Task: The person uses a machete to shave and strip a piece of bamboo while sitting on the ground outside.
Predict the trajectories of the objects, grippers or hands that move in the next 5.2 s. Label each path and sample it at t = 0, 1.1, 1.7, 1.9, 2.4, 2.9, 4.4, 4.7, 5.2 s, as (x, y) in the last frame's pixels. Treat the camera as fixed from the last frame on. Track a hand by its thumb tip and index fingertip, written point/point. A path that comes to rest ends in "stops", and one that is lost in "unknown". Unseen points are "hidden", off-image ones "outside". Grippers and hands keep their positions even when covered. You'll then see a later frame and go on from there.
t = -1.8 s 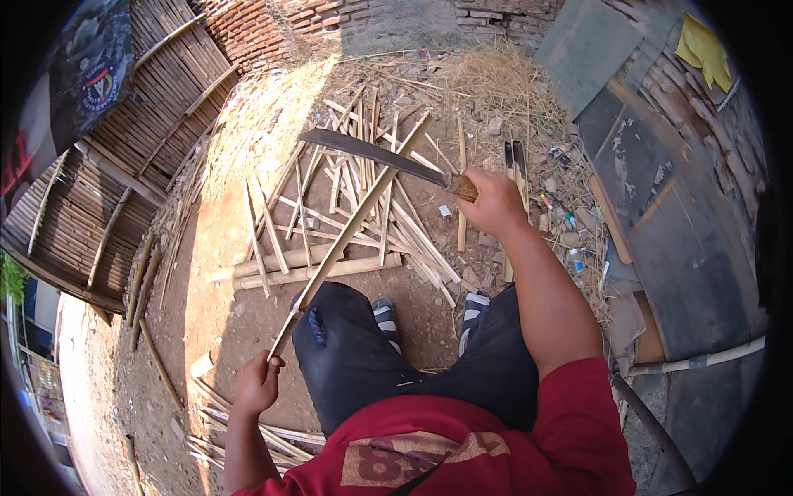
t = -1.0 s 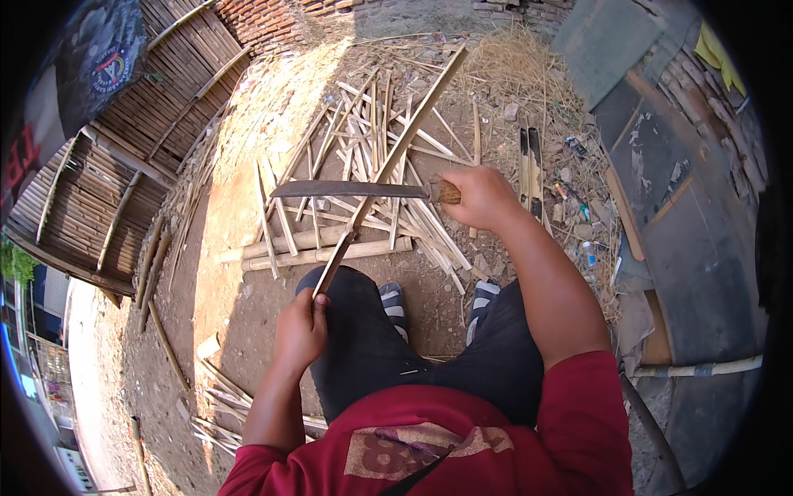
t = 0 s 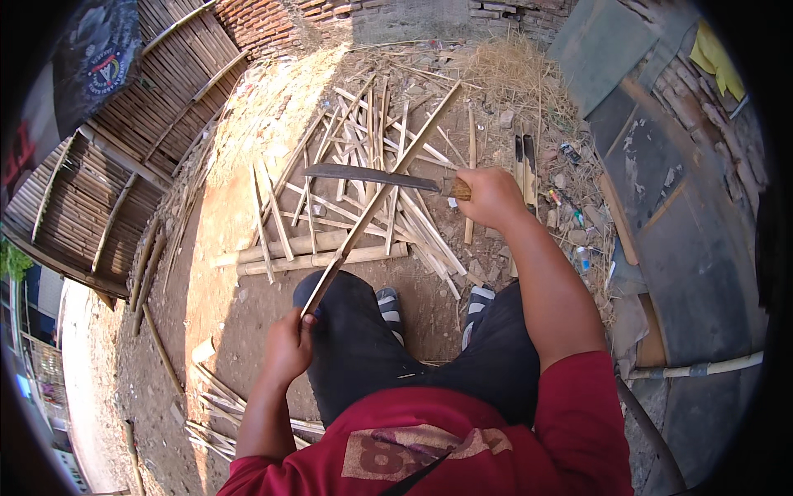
machete with wooden handle: (388, 179) (397, 177) (367, 226) (406, 159) (398, 164) (378, 204) (354, 225) (397, 145) (384, 155)
long split bamboo strip: (364, 221) (351, 236) (343, 246) (342, 238) (338, 233) (346, 247) (375, 204) (368, 213) (376, 217)
left hand: (307, 316)/(308, 323) (282, 339)/(284, 343) (274, 350)/(275, 354) (270, 349)/(271, 353) (269, 350)/(270, 351) (276, 355)/(274, 358) (320, 320)/(323, 333) (308, 313)/(301, 314) (319, 312)/(309, 313)
right hand: (461, 198)/(466, 186) (468, 197)/(474, 186) (450, 207)/(456, 196) (477, 190)/(482, 180) (468, 192)/(477, 183) (458, 207)/(463, 196) (452, 207)/(457, 194) (464, 193)/(475, 184) (460, 201)/(464, 190)

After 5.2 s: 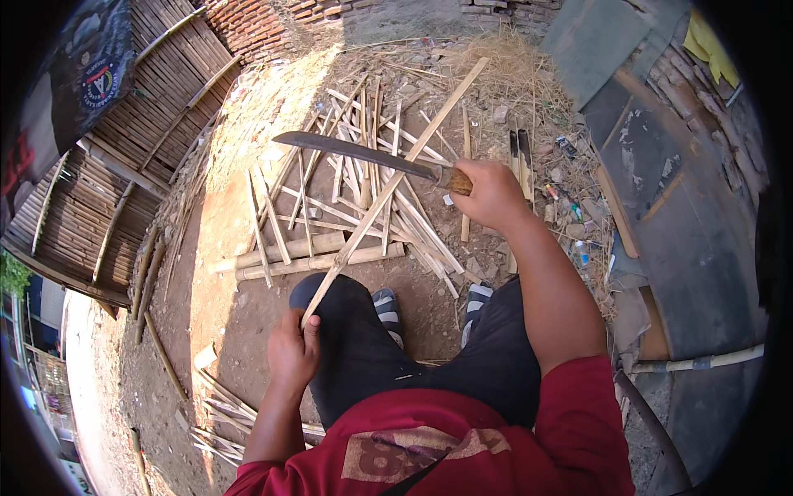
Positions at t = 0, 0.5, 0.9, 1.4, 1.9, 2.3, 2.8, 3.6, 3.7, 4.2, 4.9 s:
machete with wooden handle: (374, 156) (345, 215) (339, 214) (340, 234) (388, 153) (406, 134) (380, 161) (383, 144) (357, 202) (361, 209) (413, 134)
long split bamboo strip: (369, 218) (372, 203) (373, 202) (375, 217) (373, 222) (372, 233) (369, 238) (363, 225) (365, 232) (354, 232) (350, 229)
left hand: (315, 315)/(305, 316) (318, 308)/(320, 325) (324, 309)/(326, 325) (354, 330)/(331, 331) (347, 338)/(332, 336) (337, 350)/(321, 353) (318, 354)/(320, 364) (309, 339)/(323, 367) (314, 340)/(327, 367) (297, 343)/(311, 367) (280, 334)/(271, 332)
right hand: (453, 200)/(456, 189) (433, 221)/(433, 202) (424, 225)/(426, 208) (423, 221)/(433, 207) (446, 200)/(454, 191) (461, 189)/(465, 177) (456, 197)/(465, 185) (451, 191)/(460, 178) (440, 209)/(445, 195) (452, 208)/(458, 193) (481, 182)/(485, 169)

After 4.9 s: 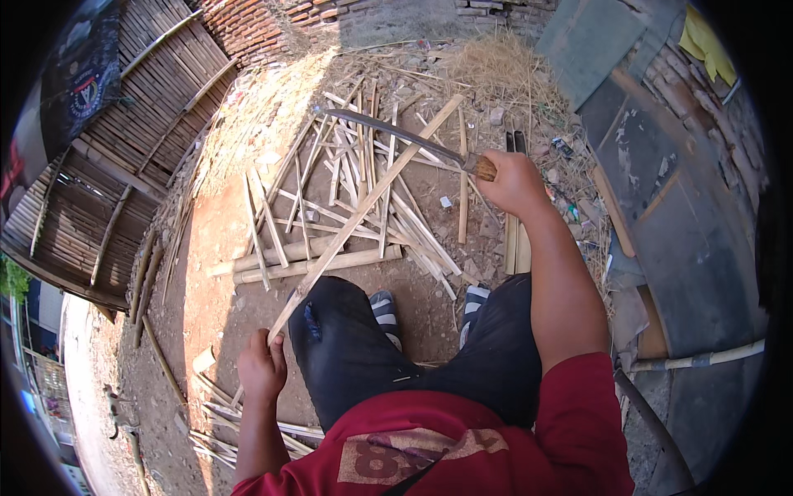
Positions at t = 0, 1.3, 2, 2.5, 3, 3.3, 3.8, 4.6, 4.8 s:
machete with wooden handle: (409, 136) (424, 118) (381, 160) (348, 207) (346, 252) (344, 217) (337, 250) (356, 189) (359, 207)
long split bamboo strip: (347, 232) (384, 193) (382, 201) (381, 196) (381, 223) (377, 203) (368, 214) (349, 221) (352, 234)
left hand: (279, 337)/(269, 336) (319, 272)/(323, 301) (325, 297)/(335, 323) (328, 302)/(333, 325) (342, 322)/(334, 331) (351, 333)/(333, 332) (349, 333)/(331, 333) (317, 326)/(297, 332) (299, 321)/(291, 328)
right hand: (477, 184)/(481, 171) (484, 168)/(489, 158) (463, 198)/(467, 184) (436, 217)/(438, 204) (432, 227)/(430, 215) (429, 226)/(428, 211) (422, 232)/(422, 218) (442, 211)/(445, 194) (445, 210)/(448, 196)

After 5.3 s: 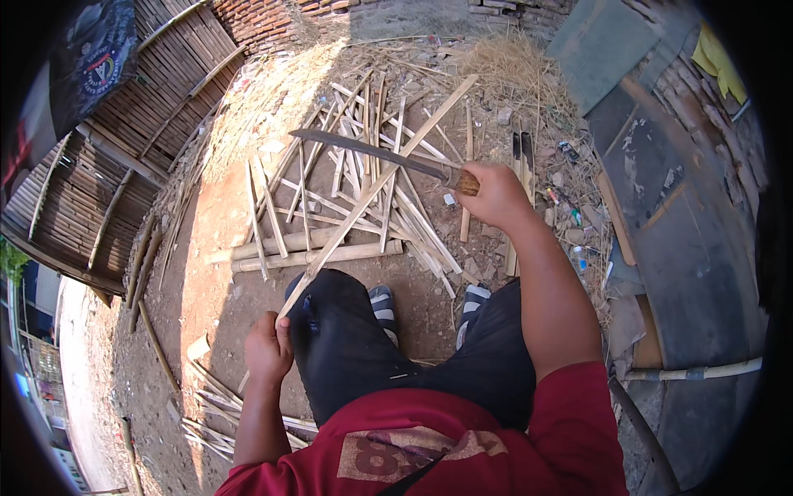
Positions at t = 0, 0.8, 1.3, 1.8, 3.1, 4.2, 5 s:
machete with wooden handle: (387, 155) (350, 242) (364, 203) (376, 173) (356, 232) (394, 135) (406, 143)
long split bamboo strip: (347, 224) (357, 223) (356, 217) (356, 221) (374, 215) (361, 214) (352, 238)
left hand: (285, 318)/(280, 324) (285, 314)/(283, 325) (287, 315)/(288, 332) (286, 318)/(290, 339) (297, 319)/(302, 339) (295, 323)/(311, 358) (269, 363)/(283, 399)
right hand: (453, 202)/(459, 186) (437, 220)/(437, 207) (456, 203)/(468, 191) (463, 196)/(472, 181) (448, 216)/(441, 194) (462, 190)/(470, 179) (474, 187)/(480, 174)

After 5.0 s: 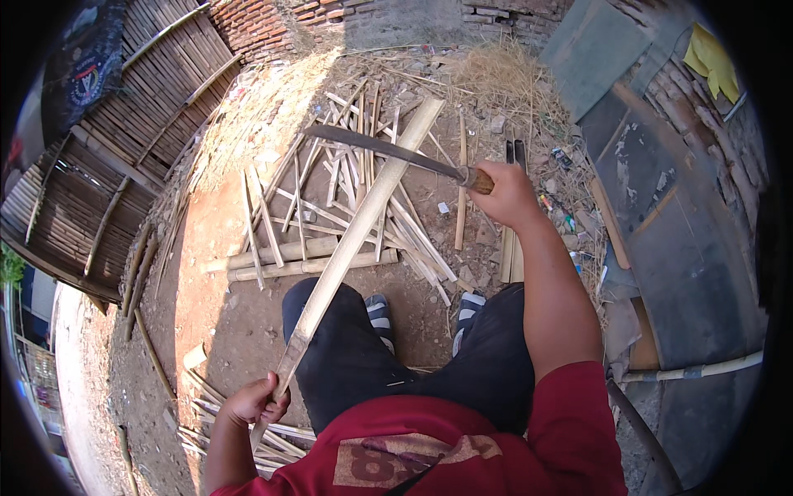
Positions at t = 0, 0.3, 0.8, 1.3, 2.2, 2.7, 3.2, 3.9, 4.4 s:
machete with wooden handle: (401, 153) (364, 220) (486, 87) (441, 99) (441, 96) (446, 108) (504, 95) (327, 261) (346, 196)
long split bamboo strip: (348, 247) (361, 273) (230, 194) (275, 112) (321, 160) (323, 214) (324, 203) (347, 205) (344, 212)
left hand: (267, 371)/(281, 406) (275, 382)/(287, 418) (225, 270)/(255, 294) (264, 138)/(318, 153) (250, 185)/(239, 172) (182, 200)/(177, 154) (210, 246)/(212, 233) (313, 290)/(300, 302) (319, 281)/(301, 299)
right hand: (468, 195)/(473, 183) (456, 204)/(463, 188) (477, 166)/(484, 170) (424, 208)/(431, 204) (441, 230)/(453, 211) (466, 244)/(471, 220) (505, 173)/(511, 176) (423, 250)/(420, 235) (431, 227)/(432, 209)

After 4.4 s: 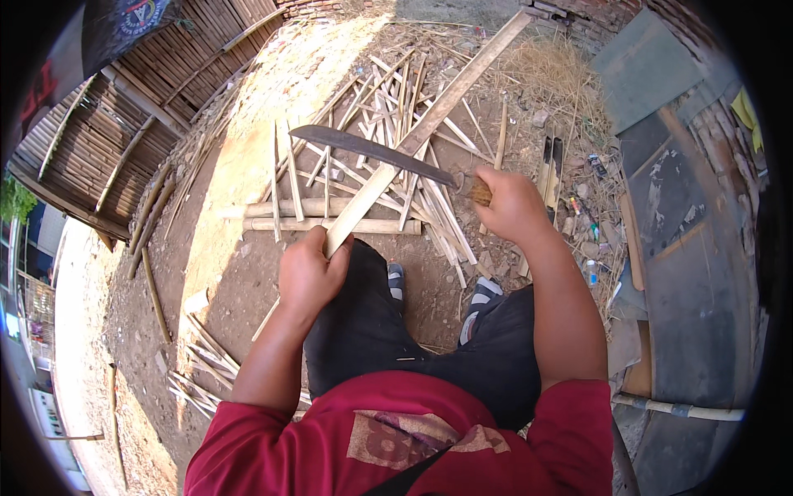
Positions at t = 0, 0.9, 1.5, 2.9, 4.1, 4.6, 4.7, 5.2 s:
machete with wooden handle: (392, 156) (379, 182) (439, 119) (483, 105) (447, 121) (450, 119) (401, 157) (421, 160)
long split bamboo strip: (387, 172) (408, 171) (404, 166) (394, 191) (391, 198) (380, 210) stops
left hand: (348, 239)/(325, 255) (358, 244)/(338, 256) (349, 245)/(331, 256) (314, 284)/(297, 292) (306, 294)/(291, 300) (296, 301)/(282, 303) (297, 303)/(283, 305) (291, 303)/(276, 310)
right hand: (473, 205)/(477, 187) (463, 209)/(467, 194) (493, 184)/(501, 173) (516, 174)/(521, 162) (497, 193)/(501, 178) (505, 184)/(508, 168) (491, 189)/(492, 171) (506, 188)/(505, 168)

